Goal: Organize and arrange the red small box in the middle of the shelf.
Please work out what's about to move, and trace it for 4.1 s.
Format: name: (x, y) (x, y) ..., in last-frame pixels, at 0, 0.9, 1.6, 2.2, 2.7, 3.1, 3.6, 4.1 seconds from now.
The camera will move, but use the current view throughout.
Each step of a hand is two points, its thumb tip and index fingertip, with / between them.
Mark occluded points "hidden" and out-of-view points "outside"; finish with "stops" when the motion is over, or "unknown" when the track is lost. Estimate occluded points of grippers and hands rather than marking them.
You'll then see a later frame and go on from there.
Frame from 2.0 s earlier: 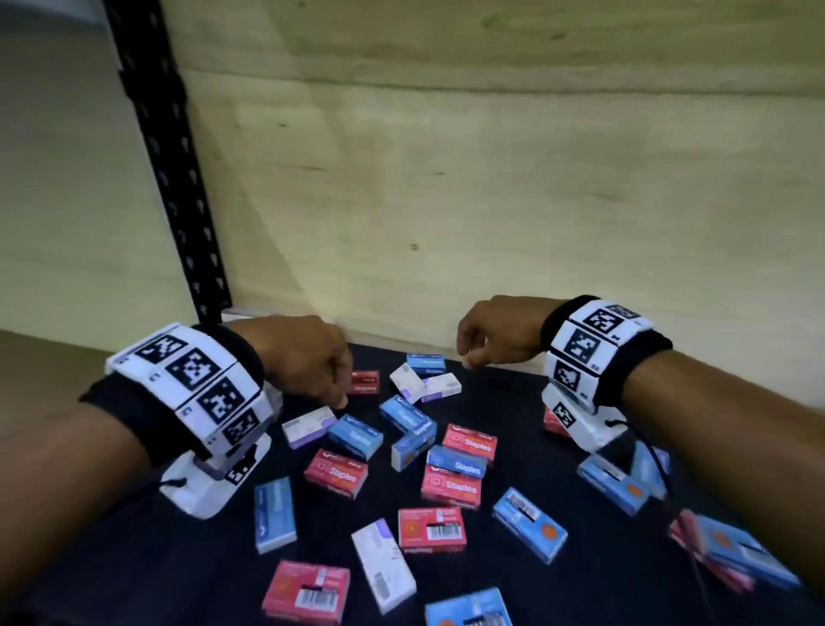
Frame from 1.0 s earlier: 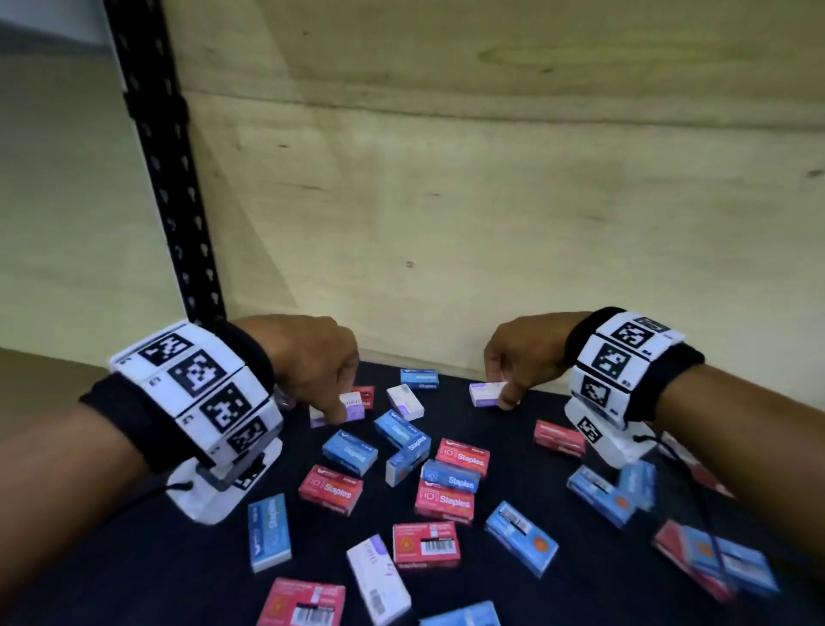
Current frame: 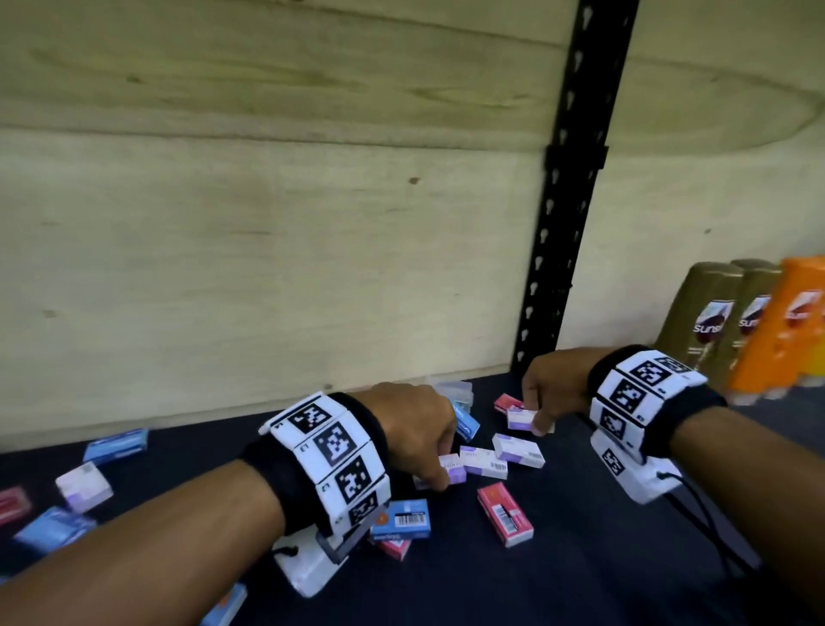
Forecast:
white and purple small box: (522, 419) (488, 472) stops
white and purple small box: (84, 487) (84, 487) (84, 487) (85, 487) (180, 452) (385, 424) (496, 424) (481, 436)
left hand: (443, 484)/(440, 462) (267, 449)/(265, 422) outside outside outside (159, 549)/(160, 527) (253, 534)/(250, 510) (227, 530)/(221, 507)
right hand: (535, 434)/(541, 417) (423, 410)/(427, 399) (120, 478)/(121, 450) (98, 504)/(75, 477) (184, 482)/(171, 430) (394, 449)/(371, 400) (511, 444)/(486, 398) (485, 447)/(507, 428)

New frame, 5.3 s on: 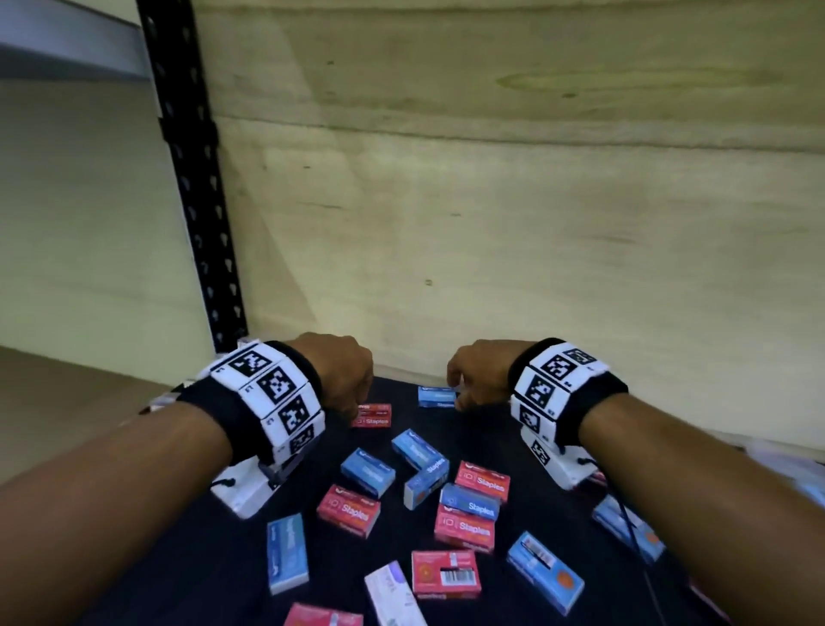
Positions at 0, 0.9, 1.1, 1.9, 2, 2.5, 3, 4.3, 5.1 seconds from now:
red staples box: (371, 416) (380, 411) (375, 413) (393, 401) (394, 397) (390, 387) (394, 384) hidden hidden
red staples box: (482, 480) (482, 480) (482, 480) (471, 388) (463, 388) (448, 391) (443, 389) (445, 390) hidden
blue staples box: (437, 396) (470, 431) (469, 430) (469, 430) (469, 430) (469, 430) (469, 430) (472, 432) (590, 415)
blue staples box: (416, 448) (416, 448) (416, 448) (416, 448) (416, 448) (416, 448) (416, 448) (417, 444) (532, 408)
left hand: (355, 417)/(360, 399) (368, 406)/(370, 390) (363, 409)/(365, 393) (379, 390)/(383, 381) (379, 385)/(383, 375) (374, 375)/(378, 363) (375, 374)/(382, 358) (403, 450)/(405, 428) (523, 408)/(516, 386)
right hand: (453, 407)/(457, 386) (509, 467)/(466, 438) (518, 490)/(453, 452) (490, 413)/(467, 364) (482, 410)/(456, 364) (467, 395)/(435, 373) (462, 383)/(439, 365) (479, 446)/(489, 427) (599, 418)/(596, 403)

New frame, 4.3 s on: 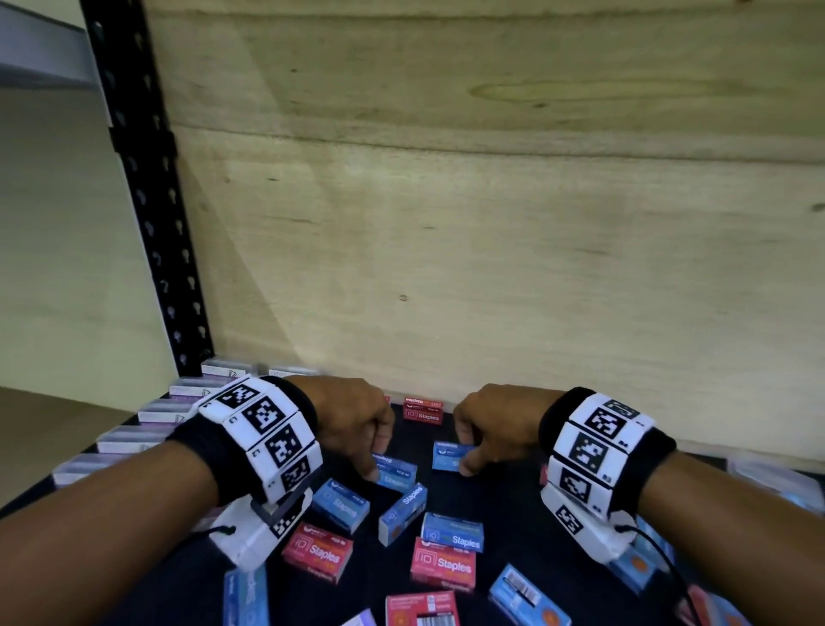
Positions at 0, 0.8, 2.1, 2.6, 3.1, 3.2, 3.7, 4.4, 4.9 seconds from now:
red staples box: hidden hidden (373, 406) (416, 413) (414, 411) (414, 410) (417, 417) stops
red staples box: (423, 410) hidden (422, 409) (463, 419) (459, 418) (460, 417) stops
blue staples box: (451, 456) (573, 432) hidden hidden hidden hidden hidden hidden (579, 435)
blue staples box: (393, 472) (511, 427) hidden (521, 429) stops
left hand: (378, 480)/(380, 454) (505, 427)/(497, 403) (357, 398)/(370, 387) (405, 410)/(411, 395) (403, 411)/(410, 392) (402, 412)/(409, 388) (418, 459)/(397, 443) (425, 526)/(402, 494) (408, 517)/(394, 502)
right hand: (459, 471)/(470, 449) (582, 435)/(579, 418) (438, 411)/(444, 397) (479, 425)/(486, 410) (472, 426)/(478, 409) (472, 425)/(481, 406) (495, 455)/(498, 442) (494, 528)/(514, 511) (462, 539)/(470, 521)

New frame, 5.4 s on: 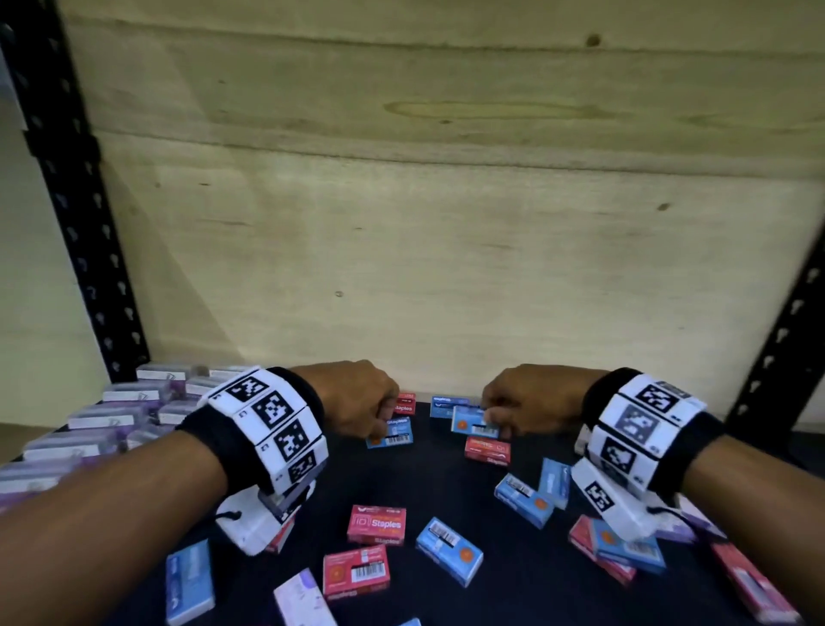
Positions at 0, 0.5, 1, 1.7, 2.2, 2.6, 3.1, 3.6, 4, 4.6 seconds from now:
red staples box: (487, 450) (487, 450) (487, 450) (487, 450) (487, 450) (487, 450) (494, 449) (499, 452) (493, 455) (450, 474)
blue staples box: (391, 432) (417, 451) (410, 465) (405, 468) (446, 421) (455, 425) hidden hidden hidden (454, 423)
blue staples box: (474, 422) (506, 429) (504, 435) (509, 431) (514, 422) stops
blue staples box: (627, 545) (627, 545) (627, 545) (627, 545) (627, 545) (627, 545) (626, 545) (642, 545) (719, 599) (711, 601)
left hand: (387, 429)/(384, 424) (415, 448)/(409, 440) (396, 470)/(404, 443) (396, 482)/(411, 457) (442, 419)/(449, 402) (451, 423)/(459, 406) (489, 468)/(482, 447) (483, 451)/(486, 445) (477, 462)/(488, 443) (438, 490)/(442, 464)
right hand: (484, 415)/(498, 429) (515, 424)/(525, 428) (518, 443)/(521, 434) (511, 455)/(512, 431) (524, 423)/(517, 410) (525, 422)/(516, 409) (594, 522)/(596, 492) (654, 576)/(640, 526) outside/(718, 581) (605, 585)/(617, 537)

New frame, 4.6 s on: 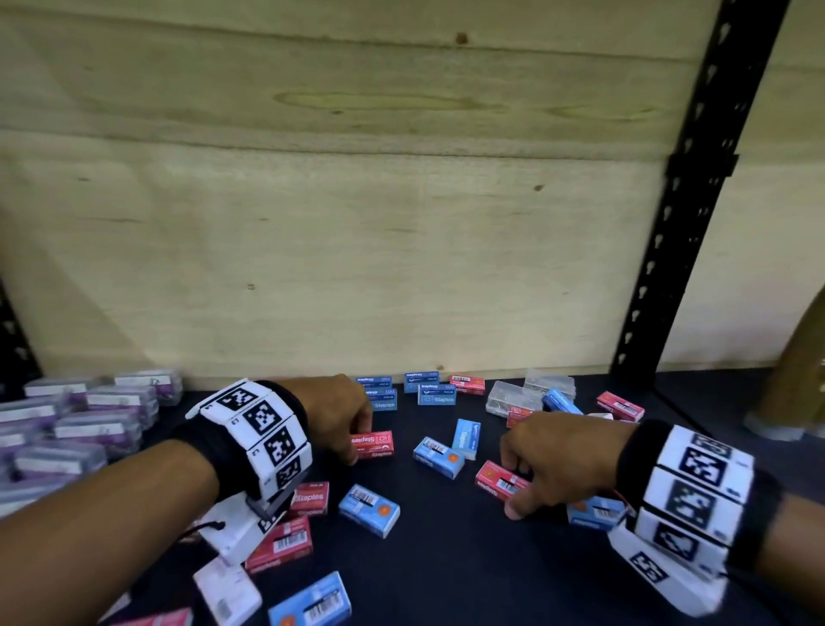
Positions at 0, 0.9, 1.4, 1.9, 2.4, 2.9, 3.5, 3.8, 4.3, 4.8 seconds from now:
red staples box: (371, 444) (375, 451) (315, 423) (252, 410) (255, 406) (242, 409) stops
red staples box: (501, 481) (497, 470) (451, 447) (338, 409) (318, 403) (311, 403) (302, 403) stops
red staples box: (174, 518) (174, 518) (174, 518) (174, 518) (174, 518) (174, 518) (175, 523) (207, 494) (230, 449) (236, 450)
blue staples box: hidden hidden hidden (207, 482) (207, 482) (207, 482) (317, 420) (399, 394) (426, 409) hidden
left hand: (361, 460)/(366, 437) (370, 458)/(395, 436) (313, 419)/(343, 397) (240, 415)/(249, 396) (243, 413)/(250, 393) (150, 430)/(160, 402) (154, 548)/(187, 497) (199, 512)/(213, 485) (232, 440)/(233, 440) (234, 457)/(235, 448)
right hand: (503, 513)/(517, 474) (500, 463)/(508, 470) (455, 435)/(458, 447) (345, 392)/(353, 401) (333, 385)/(339, 392) (240, 479)/(182, 450) (332, 444)/(295, 406) (414, 401)/(373, 384) (428, 404)/(396, 400) (294, 510)/(314, 491)

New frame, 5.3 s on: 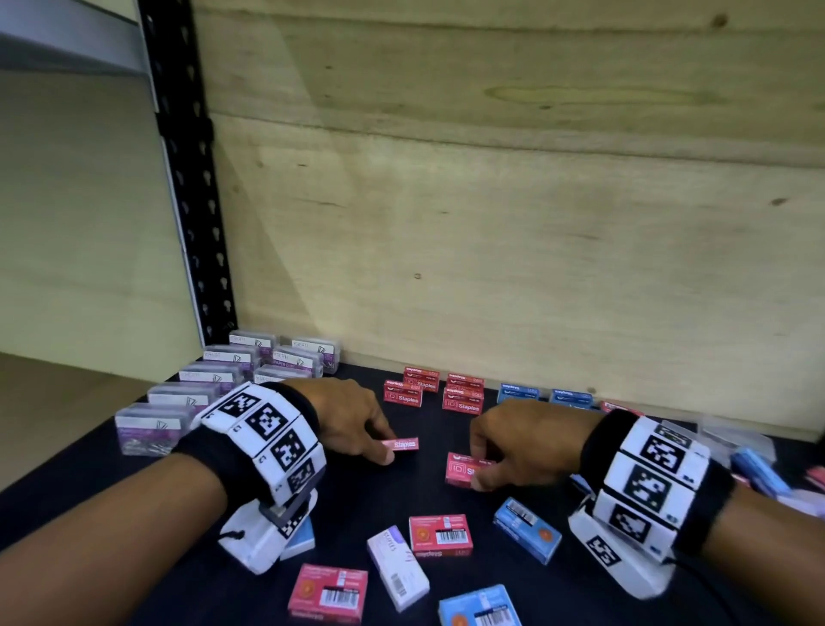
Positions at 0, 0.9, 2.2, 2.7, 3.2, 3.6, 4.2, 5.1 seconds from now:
red staples box: (400, 445) (390, 445) (402, 408) (402, 408) (402, 408) (402, 408) (402, 408) hidden
red staples box: (467, 470) (470, 439) (455, 416) (455, 416) (455, 416) (455, 416) (455, 416) hidden
red staples box: (440, 534) (440, 534) (440, 534) (437, 532) (439, 497) (469, 454) (455, 435) hidden
red staples box: (327, 592) (327, 592) (327, 592) (341, 587) (335, 549) (365, 460) (394, 426) (464, 446)
left hand: (401, 457)/(401, 441) (382, 461)/(383, 435) (378, 443)/(373, 414) outside/(346, 570) (340, 537)/(352, 530) (369, 449)/(373, 448) (396, 419)/(399, 415) (497, 441)/(495, 432)
right hand: (469, 487)/(481, 467) (495, 436)/(488, 435) (442, 467)/(460, 438) (450, 569)/(437, 517) (442, 491)/(443, 492) (470, 447)/(480, 454) (462, 427)/(468, 426) (631, 437)/(637, 434)

